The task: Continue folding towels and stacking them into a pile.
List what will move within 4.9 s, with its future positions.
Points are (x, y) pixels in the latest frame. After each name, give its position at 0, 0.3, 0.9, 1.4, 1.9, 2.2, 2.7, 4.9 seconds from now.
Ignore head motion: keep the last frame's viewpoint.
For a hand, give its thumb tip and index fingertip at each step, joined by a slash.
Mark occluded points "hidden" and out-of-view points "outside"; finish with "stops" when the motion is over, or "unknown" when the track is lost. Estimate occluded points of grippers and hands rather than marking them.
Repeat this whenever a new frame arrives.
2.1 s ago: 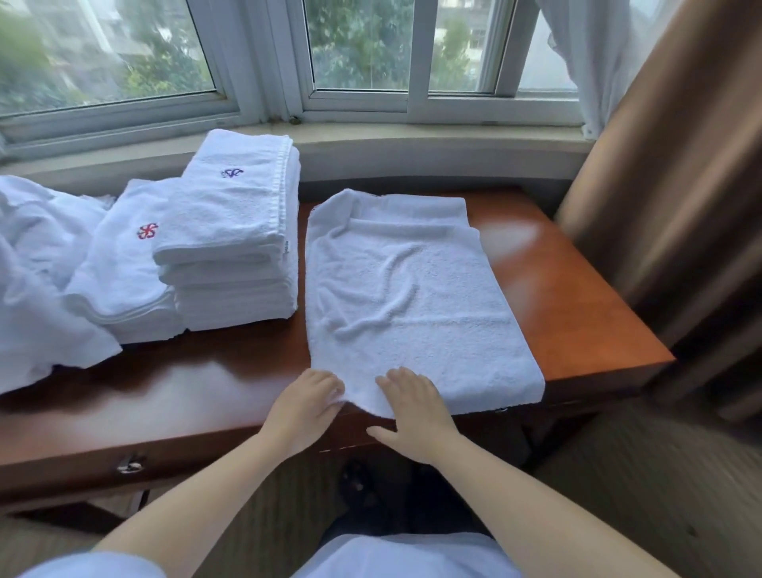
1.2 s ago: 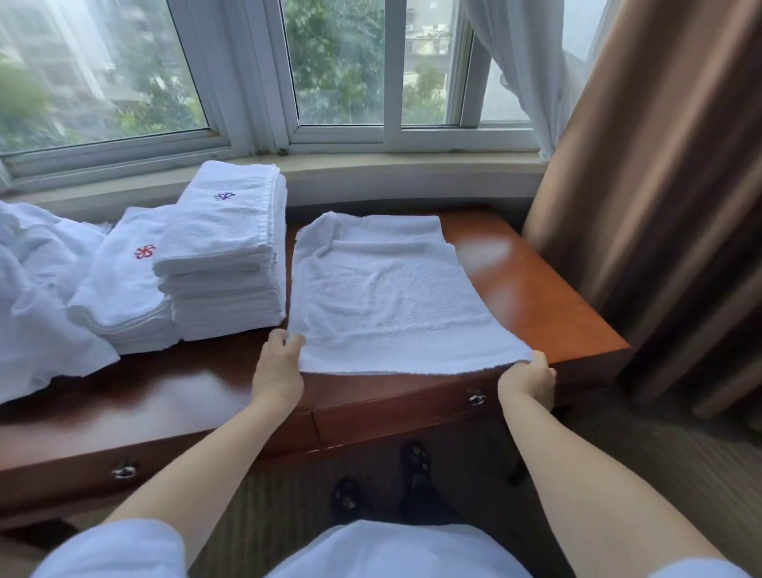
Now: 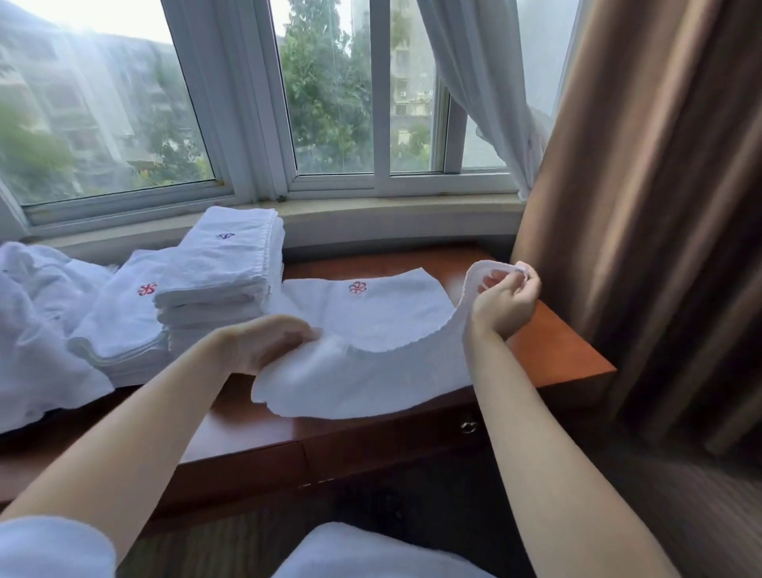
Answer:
white towel with red flower logo: (371, 352) (369, 358) (366, 326) (382, 341) (394, 337) (397, 343) (397, 344) hidden
left hand: (322, 342)/(326, 357) (279, 294)/(287, 311) (282, 245)/(280, 257) (305, 290)/(291, 288) (318, 292)/(316, 296) (312, 285)/(310, 294) (317, 292)/(306, 297) unknown
right hand: (523, 281)/(520, 267) (467, 302)/(449, 299) (435, 243)/(428, 245) (423, 275)/(421, 278) (448, 257)/(449, 262) (463, 270)/(463, 279) (451, 280)/(457, 284) unknown

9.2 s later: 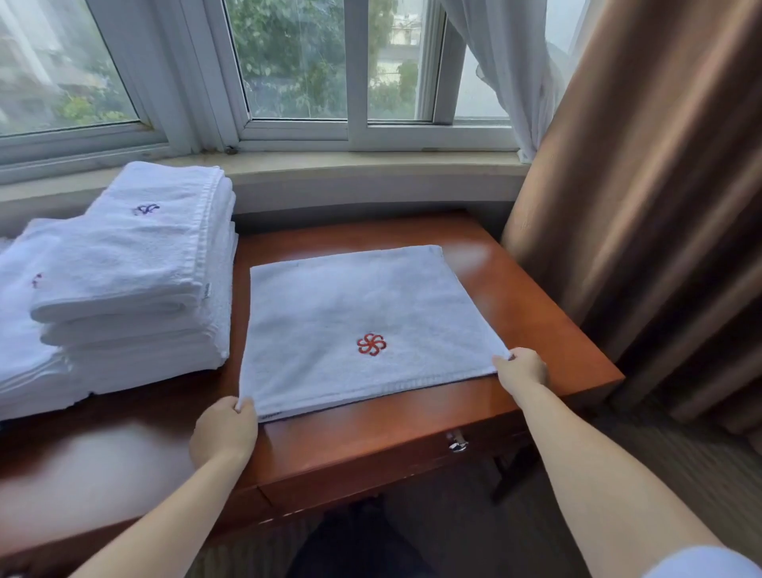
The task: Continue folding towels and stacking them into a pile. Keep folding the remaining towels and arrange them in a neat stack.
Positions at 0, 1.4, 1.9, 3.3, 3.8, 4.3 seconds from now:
white towel with red flower logo: (363, 328) (359, 318) (378, 314) (377, 372) (386, 383) (385, 382)
left hand: (236, 404)/(240, 427) (242, 379)/(236, 386) (229, 255)/(203, 258) (237, 346)/(237, 334) (253, 403)/(250, 416) (284, 389)/(260, 387)
right hand: (501, 362)/(507, 371) (512, 335)/(509, 334) (519, 262)/(511, 242) (541, 322)/(526, 313) (520, 395)/(543, 392) (480, 367)/(487, 380)

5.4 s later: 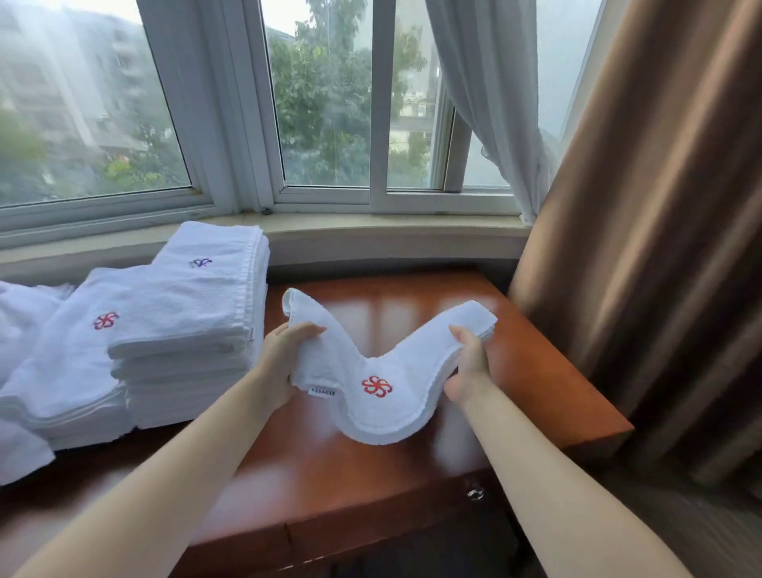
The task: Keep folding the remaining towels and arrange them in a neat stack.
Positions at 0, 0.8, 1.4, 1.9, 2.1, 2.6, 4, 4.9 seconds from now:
white towel with red flower logo: (383, 381) (137, 219) (14, 243) (22, 276) (16, 267) (30, 304) (75, 318) (52, 349)
white towel with dark blue flower logo: (26, 319) (26, 319) (26, 319) (26, 319) (26, 319) (26, 319) (26, 319) outside
left hand: (325, 328)/(328, 325) (29, 170)/(49, 178) outside (12, 321)/(26, 313) outside outside/(3, 377) (44, 358)/(62, 340) outside
right hand: (447, 328)/(436, 328) (190, 144)/(179, 143) (76, 179)/(71, 182) (102, 305)/(94, 297) (54, 340)/(42, 318) (102, 335)/(94, 340) (58, 390)/(71, 355) outside/(3, 343)

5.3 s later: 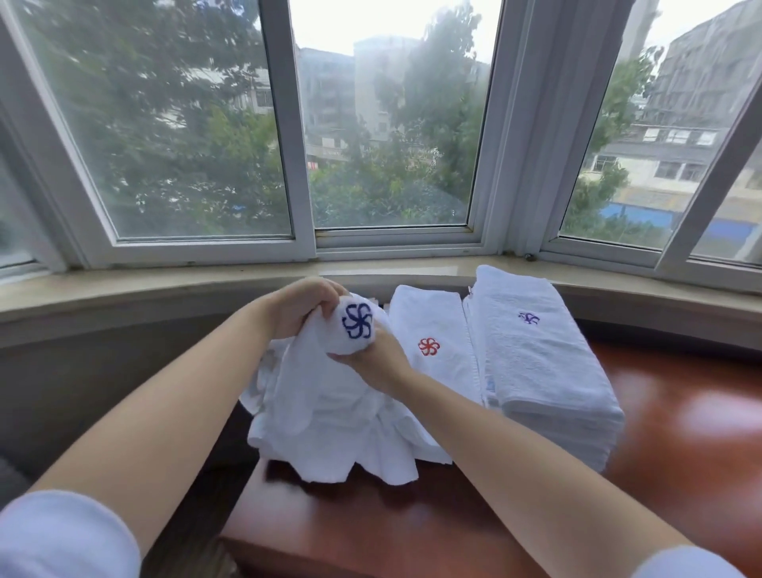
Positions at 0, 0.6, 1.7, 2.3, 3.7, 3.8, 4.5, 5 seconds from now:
white towel with dark blue flower logo: (324, 358) (352, 319) (496, 289) (741, 399) (678, 469) (678, 472) (676, 493) (721, 535)
left hand: (330, 316)/(353, 314) (324, 250)/(322, 249) (476, 268)/(466, 273) (736, 373)/(726, 386) outside/(670, 550) (713, 572)/(695, 564) outside outside/(636, 573)
right hand: (327, 348)/(337, 319) (376, 298)/(382, 285) (533, 254)/(533, 251) outside outside/(759, 544) outside/(748, 557) (729, 563)/(719, 562) outside

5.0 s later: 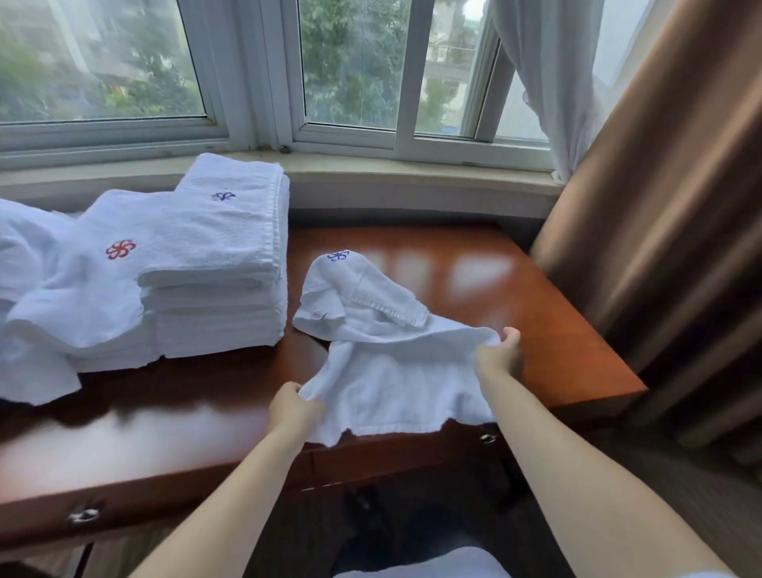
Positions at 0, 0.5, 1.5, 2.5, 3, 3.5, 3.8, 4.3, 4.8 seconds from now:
white towel with dark blue flower logo: (383, 352) (400, 381) (410, 376) (424, 398) (405, 359) (408, 376) (408, 376) (393, 410) (396, 409)
left hand: (314, 407)/(309, 402) (353, 431)/(333, 425) (331, 348)/(331, 356) (379, 360)/(399, 318) (342, 312)/(337, 334) (363, 352)/(361, 351) (376, 341)/(378, 355) (359, 359)/(343, 368) (334, 326)/(307, 307)
right hand: (491, 353)/(504, 331) (491, 384)/(498, 367) (348, 388)/(365, 330) (459, 390)/(449, 392) (445, 335)/(451, 330) (441, 353)/(446, 364) (453, 351)/(488, 354) (470, 380)/(462, 385) (475, 416)/(498, 392)

